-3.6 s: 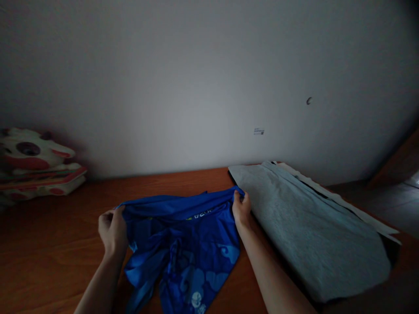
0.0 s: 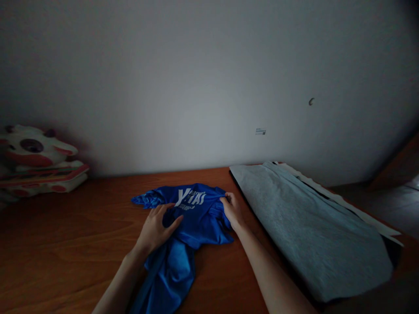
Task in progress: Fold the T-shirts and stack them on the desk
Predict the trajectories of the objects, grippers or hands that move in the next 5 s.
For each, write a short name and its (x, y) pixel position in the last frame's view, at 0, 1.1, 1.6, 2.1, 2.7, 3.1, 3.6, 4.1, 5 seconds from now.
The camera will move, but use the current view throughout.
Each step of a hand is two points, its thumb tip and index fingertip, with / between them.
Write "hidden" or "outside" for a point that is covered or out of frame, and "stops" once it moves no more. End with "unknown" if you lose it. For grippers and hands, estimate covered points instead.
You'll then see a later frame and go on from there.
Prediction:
blue marathon T-shirt: (183, 229) (177, 244) (174, 242) (177, 236) (179, 229) (170, 228) (171, 227) (175, 225) (179, 206)
left hand: (181, 217)/(176, 206) (175, 220)/(176, 216) unknown
right hand: (223, 197)/(224, 196) (211, 202)/(212, 193) (205, 203)/(200, 213) unknown

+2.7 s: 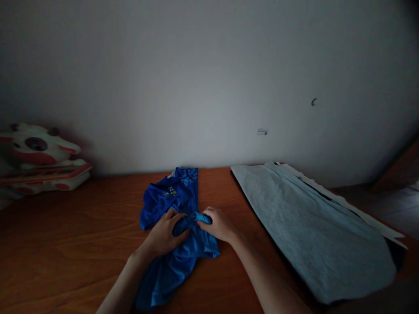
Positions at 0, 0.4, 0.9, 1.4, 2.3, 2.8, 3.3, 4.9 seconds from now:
blue marathon T-shirt: (180, 229) (171, 227) (173, 226) (176, 224) (180, 205) (179, 204) (179, 205) (178, 222)
left hand: (190, 230)/(188, 216) (164, 201)/(162, 213) (169, 204)/(168, 205) (174, 206)/(175, 214) (177, 219)/(173, 208) (151, 211)/(156, 212) (177, 225)/(177, 216) unknown
right hand: (196, 222)/(200, 221) (196, 211)/(195, 214) (193, 221)/(198, 216) (197, 220)/(198, 212) (209, 207)/(209, 199) (214, 199)/(213, 200) (201, 217)/(203, 209) (236, 191)/(223, 215)

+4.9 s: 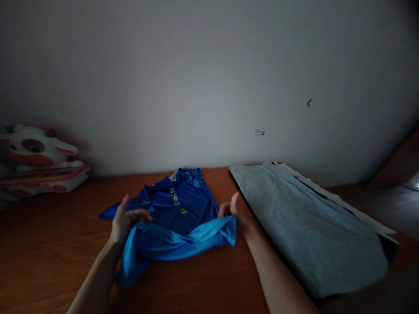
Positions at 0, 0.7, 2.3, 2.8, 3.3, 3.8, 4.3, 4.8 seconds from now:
blue marathon T-shirt: (177, 222) (183, 227) (188, 274) (183, 264) (181, 261) (185, 256) (182, 259) (181, 252)
right hand: (234, 191)/(221, 215) (211, 211)/(206, 204) (232, 238)/(230, 229) (232, 207)/(231, 208) (244, 208)/(242, 202) (216, 213)/(218, 203) (217, 214)/(220, 206) (218, 214)/(219, 206)

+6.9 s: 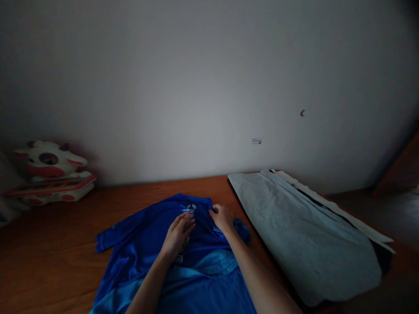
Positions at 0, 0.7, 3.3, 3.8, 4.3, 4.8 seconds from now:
blue marathon T-shirt: (181, 262) (176, 264) (186, 232) (191, 246) (181, 257) (185, 257)
left hand: (188, 214)/(190, 213) (191, 223)/(194, 221) (160, 209)/(162, 210) (162, 234)/(160, 237) (96, 248)/(91, 246) (141, 274)/(145, 258)
right hand: (210, 210)/(212, 207) (210, 210)/(204, 204) (228, 196)/(229, 194) (223, 228)/(225, 220) (228, 219)/(234, 207) (236, 199)/(235, 199)

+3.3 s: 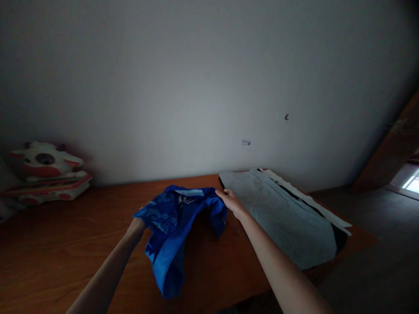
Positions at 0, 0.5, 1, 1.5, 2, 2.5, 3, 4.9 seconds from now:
blue marathon T-shirt: (178, 222) (183, 233) (174, 244) (177, 244) (181, 247) (182, 246) (182, 237) (174, 236)
left hand: (155, 203)/(157, 205) (157, 225)/(155, 228) (97, 237)/(92, 237) (138, 258)/(142, 246) (166, 209)/(169, 203) (166, 214)/(164, 212) (161, 198)/(159, 203) unknown
right hand: (216, 192)/(219, 190) (212, 220)/(215, 214) (217, 213)/(223, 202) (224, 195)/(224, 194) (209, 199)/(205, 194) (203, 206)/(202, 203) (204, 192)/(206, 199) (209, 239)/(213, 239)

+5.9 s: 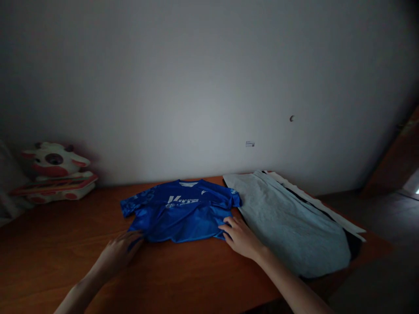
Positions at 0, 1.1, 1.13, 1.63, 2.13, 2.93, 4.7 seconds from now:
blue marathon T-shirt: (181, 215) (182, 217) (182, 217) (184, 215) (186, 225) (177, 225) (178, 242)
left hand: (142, 239)/(146, 237) (143, 210)/(141, 208) (146, 214)/(144, 213) (160, 228)/(162, 228) (170, 229)/(166, 226) unknown
right hand: (225, 233)/(218, 229) (227, 207)/(225, 203) (226, 210)/(224, 206) (221, 226)/(216, 225) (218, 215)/(221, 212) (233, 208)/(229, 214) (243, 191)/(243, 189)

